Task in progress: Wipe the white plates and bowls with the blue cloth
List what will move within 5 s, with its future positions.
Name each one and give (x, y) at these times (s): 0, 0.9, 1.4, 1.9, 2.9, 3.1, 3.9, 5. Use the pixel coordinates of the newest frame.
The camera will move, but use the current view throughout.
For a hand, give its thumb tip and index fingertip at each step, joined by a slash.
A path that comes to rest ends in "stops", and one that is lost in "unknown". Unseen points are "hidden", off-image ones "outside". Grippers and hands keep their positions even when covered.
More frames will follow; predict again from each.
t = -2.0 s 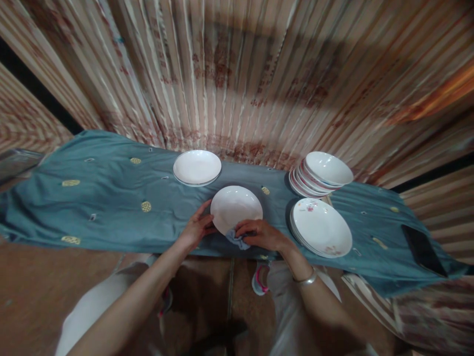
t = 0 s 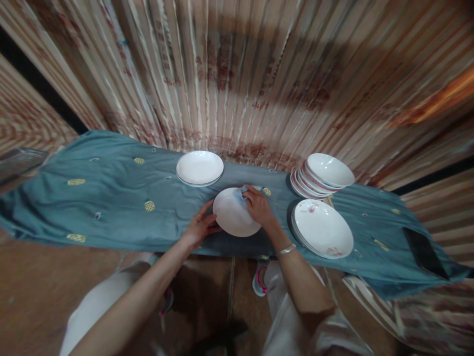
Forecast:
blue cloth: (244, 195) (224, 195) (217, 202) (215, 216) (235, 229) (240, 226) (251, 207) (230, 200)
right hand: (248, 200)/(240, 196) (227, 201)/(218, 192) (218, 207)/(210, 202) (215, 219)/(212, 217) (238, 234)/(235, 234) (244, 231)/(239, 232) (252, 213)/(246, 215) (232, 209)/(222, 205)

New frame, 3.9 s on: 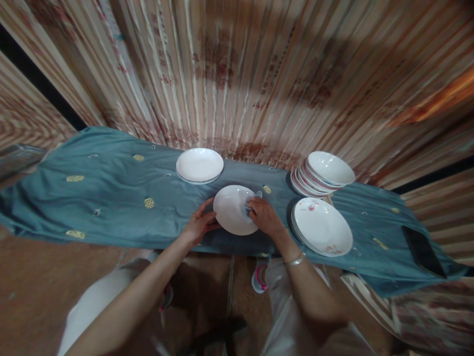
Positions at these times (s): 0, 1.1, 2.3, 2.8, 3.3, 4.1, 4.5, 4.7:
blue cloth: (251, 205) (230, 198) (240, 211) (248, 205) (246, 196) (233, 194) (223, 201) (222, 207)
right hand: (252, 211)/(245, 212) (232, 207)/(222, 202) (244, 216)/(238, 223) (247, 206)/(243, 210) (247, 203)/(239, 202) (233, 205)/(225, 194) (224, 212)/(214, 204) (225, 215)/(214, 212)

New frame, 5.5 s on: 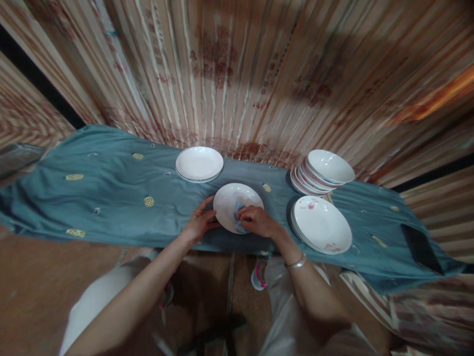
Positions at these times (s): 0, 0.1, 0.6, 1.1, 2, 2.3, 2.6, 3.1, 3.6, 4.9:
white bowl: (238, 208) (239, 208) (237, 207) (238, 207) (240, 207) (240, 205) (239, 205) (238, 206) (240, 206) (248, 190)
blue cloth: (240, 214) (243, 214) (257, 197) (255, 190) (220, 192) (217, 207) (224, 218) (250, 217) (264, 204) (237, 178)
left hand: (219, 211)/(215, 198) (219, 211)/(215, 198) (220, 210)/(215, 196) (221, 211)/(216, 197) (220, 211)/(216, 198) (217, 210)/(215, 198) (217, 211)/(215, 198) (222, 217)/(214, 199) (232, 229)/(240, 229) (232, 197)/(226, 196)
right hand: (242, 223)/(237, 225) (245, 222)/(241, 225) (254, 210)/(248, 212) (248, 200)/(244, 191) (221, 199)/(212, 192) (219, 214)/(209, 210) (227, 224)/(219, 224) (255, 221)/(246, 218) (265, 208)/(260, 207) (230, 205)/(226, 183)

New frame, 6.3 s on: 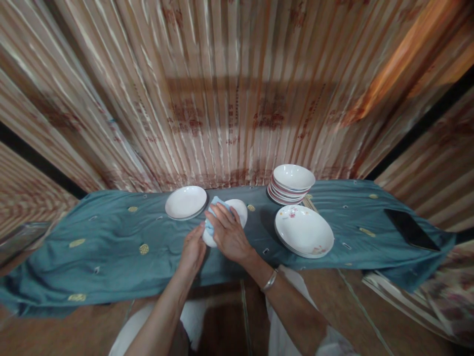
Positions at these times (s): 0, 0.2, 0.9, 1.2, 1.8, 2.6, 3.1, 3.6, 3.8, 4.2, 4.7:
white bowl: (225, 222) (223, 223) (219, 222) (216, 223) (218, 228) (217, 234) (217, 234) (219, 229) (222, 228) (229, 241) hidden
blue cloth: (216, 212) (222, 209) (239, 214) (238, 216) (236, 218) (235, 232) (222, 247) (206, 236) (205, 235) (220, 222) (207, 238)
left hand: (206, 223)/(206, 223) (206, 221)/(209, 222) (198, 221)/(202, 218) (196, 224)/(201, 217) (196, 230)/(201, 224) (196, 233)/(201, 225) (195, 233)/(201, 225) (200, 229)/(206, 225) (199, 228)/(205, 226) (211, 229)/(213, 230) unknown
right hand: (216, 230)/(203, 214) (227, 222)/(218, 203) (241, 214)/(238, 204) unknown

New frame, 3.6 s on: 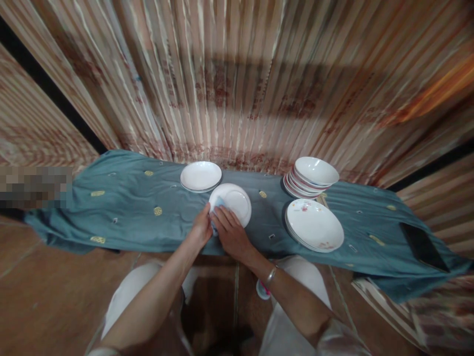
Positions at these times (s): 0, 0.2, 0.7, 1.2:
white bowl: (230, 207) (233, 206) (238, 219) hidden
blue cloth: (218, 210) (217, 209) (232, 199) (219, 211)
left hand: (211, 202)/(217, 200) (212, 201)/(217, 200) (223, 204)/(225, 206) unknown
right hand: (219, 228)/(208, 215) (218, 221)/(209, 208) (235, 204)/(230, 191) (220, 226)/(212, 213)

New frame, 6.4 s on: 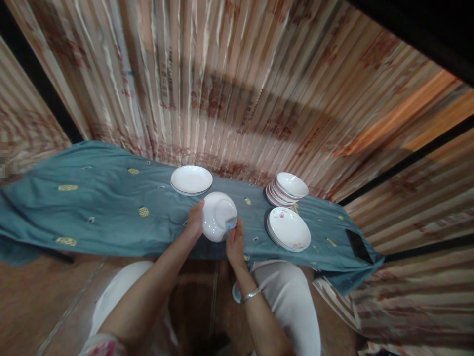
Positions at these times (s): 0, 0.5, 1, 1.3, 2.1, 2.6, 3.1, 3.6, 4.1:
blue cloth: (230, 224) (224, 234) (211, 237) (208, 229) (199, 215) (216, 208) (227, 216) (222, 229) (209, 224)
left hand: (205, 196)/(207, 204) (200, 202)/(206, 205) (200, 204)/(207, 203) (200, 205)/(208, 206) (194, 203)/(206, 200) (201, 205)/(207, 203) stops
right hand: (233, 227)/(236, 217) (226, 240)/(231, 226) (214, 245)/(217, 225) (210, 239)/(206, 221) (202, 217)/(194, 205) (218, 206)/(212, 197) (231, 219)/(228, 207) (225, 236)/(223, 219) (213, 226)/(210, 210)

